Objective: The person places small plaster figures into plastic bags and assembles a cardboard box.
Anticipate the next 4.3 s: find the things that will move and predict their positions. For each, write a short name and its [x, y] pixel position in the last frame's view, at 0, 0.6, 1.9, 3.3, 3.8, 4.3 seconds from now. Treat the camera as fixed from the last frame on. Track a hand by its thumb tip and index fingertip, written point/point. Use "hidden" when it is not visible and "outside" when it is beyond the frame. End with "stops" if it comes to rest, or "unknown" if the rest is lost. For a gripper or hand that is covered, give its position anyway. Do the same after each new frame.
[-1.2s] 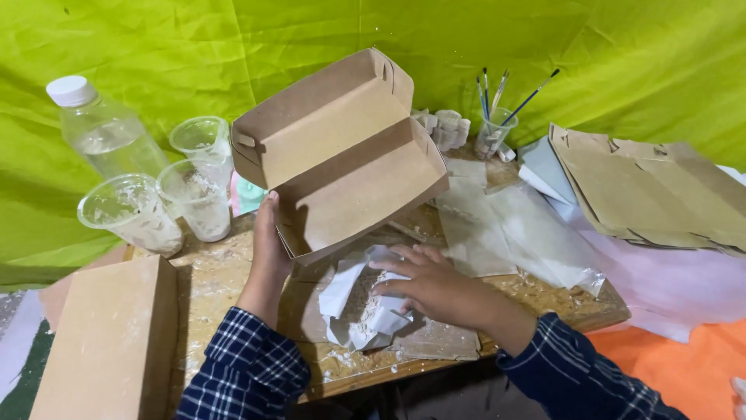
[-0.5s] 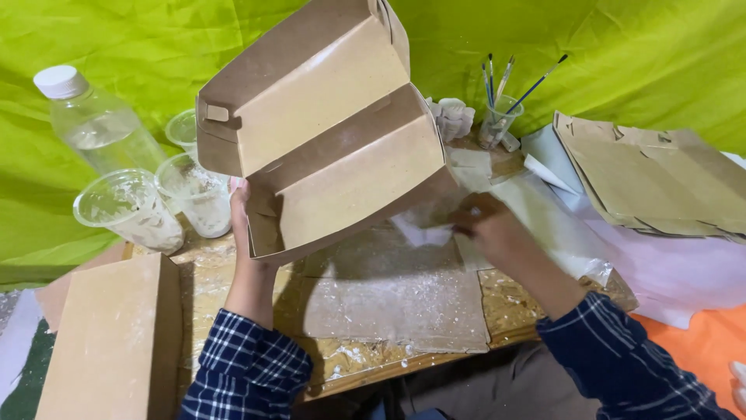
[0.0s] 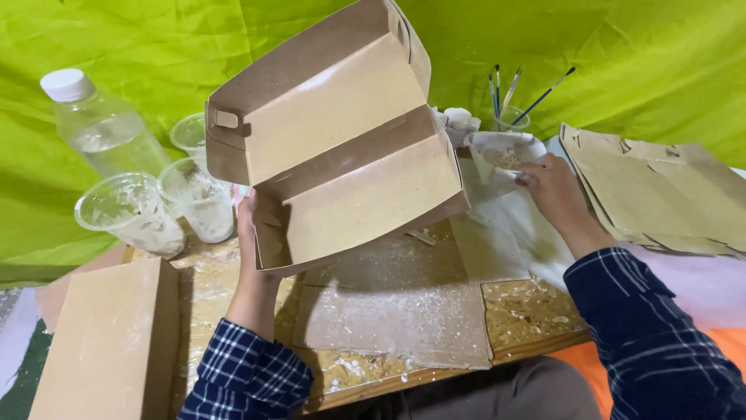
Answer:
brown cardboard clamshell box: [336, 146] [328, 137] [375, 237] [371, 218] stops
small plastic bag with plaster figure: hidden hidden [473, 208] [379, 227] [393, 247] [398, 233]
left hand: [246, 177]/[261, 173] [242, 186]/[248, 180] [355, 258]/[331, 225] [361, 232]/[360, 207] [372, 268]/[381, 229] [388, 256]/[382, 202]
right hand: [522, 173]/[518, 177] [432, 181]/[429, 171] [503, 191]/[491, 195] [398, 220]/[386, 193] [401, 226]/[385, 214] [405, 206]/[398, 198]

